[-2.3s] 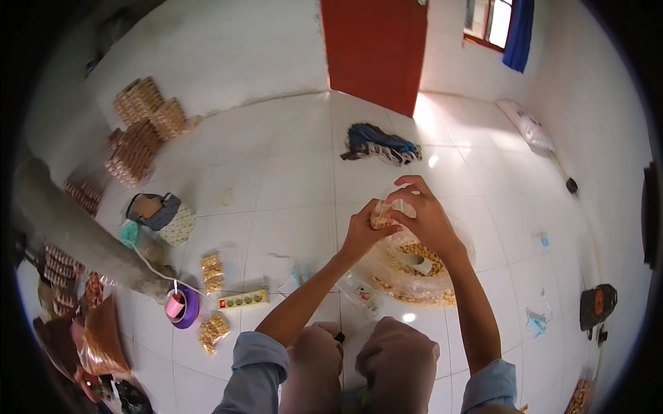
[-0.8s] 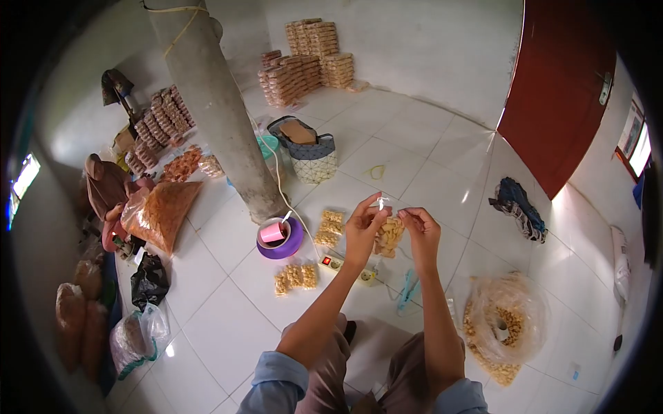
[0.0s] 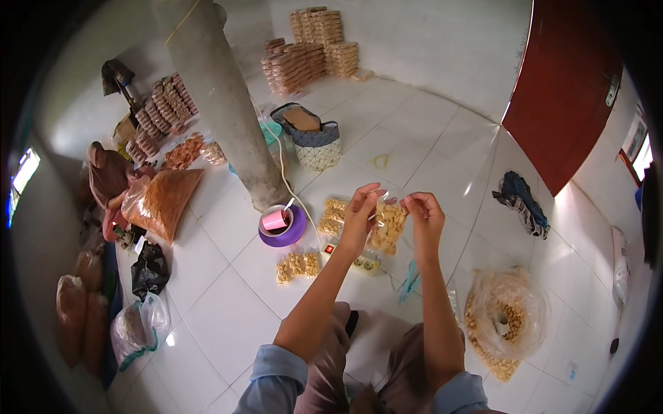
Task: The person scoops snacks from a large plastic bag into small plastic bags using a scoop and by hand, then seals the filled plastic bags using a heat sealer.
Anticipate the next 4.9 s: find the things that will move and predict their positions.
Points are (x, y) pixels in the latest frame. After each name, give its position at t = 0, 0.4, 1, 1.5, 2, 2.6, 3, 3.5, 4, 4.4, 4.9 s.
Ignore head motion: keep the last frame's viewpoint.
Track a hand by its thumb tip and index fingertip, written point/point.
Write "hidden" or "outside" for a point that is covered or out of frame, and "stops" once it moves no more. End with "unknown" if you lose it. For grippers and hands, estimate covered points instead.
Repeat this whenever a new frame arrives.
small clear bag filled with snacks: (387, 225) (384, 230) (381, 238) (387, 251) (386, 261) (389, 263) (386, 263) (387, 266) stops
light blue heat sealer: (409, 280) (409, 280) (409, 280) (419, 277) (420, 260) (410, 263) (410, 263) (407, 263) stops
left hand: (372, 191)/(378, 190) (384, 224)/(383, 209) (378, 233)/(376, 226) (385, 247)/(384, 240) (384, 256)/(385, 249) (388, 259)/(390, 252) (384, 259)/(386, 252) (387, 263)/(390, 256) stops
right hand: (408, 198)/(409, 199) (406, 204)/(407, 203) (405, 283)/(420, 286) (411, 281)/(423, 282) (419, 265)/(417, 260) (412, 273)/(415, 263) (413, 272)/(416, 262) (410, 270)/(412, 262) stops

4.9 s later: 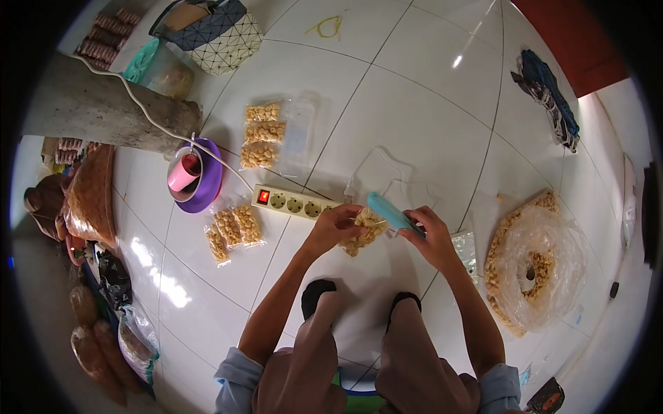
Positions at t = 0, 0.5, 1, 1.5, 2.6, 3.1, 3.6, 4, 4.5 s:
small clear bag filled with snacks: (363, 231) (357, 223) (353, 223) (219, 259) (244, 226) stops
light blue heat sealer: (394, 215) (415, 203) (406, 199) (409, 211) stops
small empty clear plastic bag: hidden hidden hidden hidden hidden hidden (468, 227) (464, 188) (464, 195)
left hand: (365, 230)/(364, 210) (354, 223)/(354, 205) (348, 219)/(346, 199) (208, 265)/(195, 241) (234, 225)/(219, 212) (514, 277)/(518, 252) (452, 252)/(470, 239) (459, 217)/(473, 202) (457, 195)/(463, 178)
right hand: (401, 233)/(405, 216) (412, 222)/(422, 204) (403, 210)/(423, 195) (227, 253)/(229, 241) (358, 219)/(359, 204) (536, 271)/(535, 261) (455, 259)/(475, 240) (486, 256)/(489, 249) (475, 232)/(489, 222)

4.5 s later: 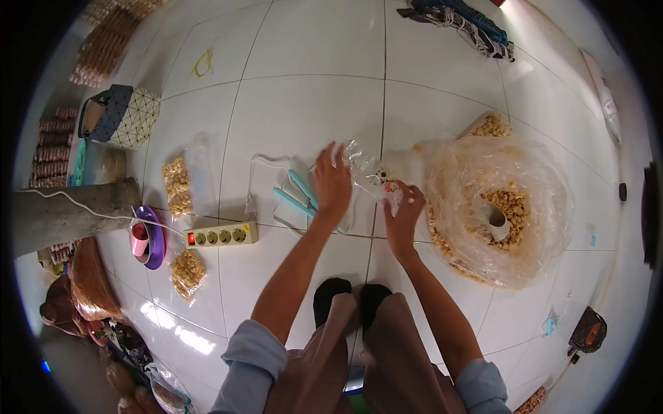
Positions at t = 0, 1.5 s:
small empty clear plastic bag: (362, 166) (342, 177)
left hand: (352, 168)/(349, 149) (312, 160)/(308, 159)
right hand: (390, 199)/(402, 182) (368, 203)/(358, 181)

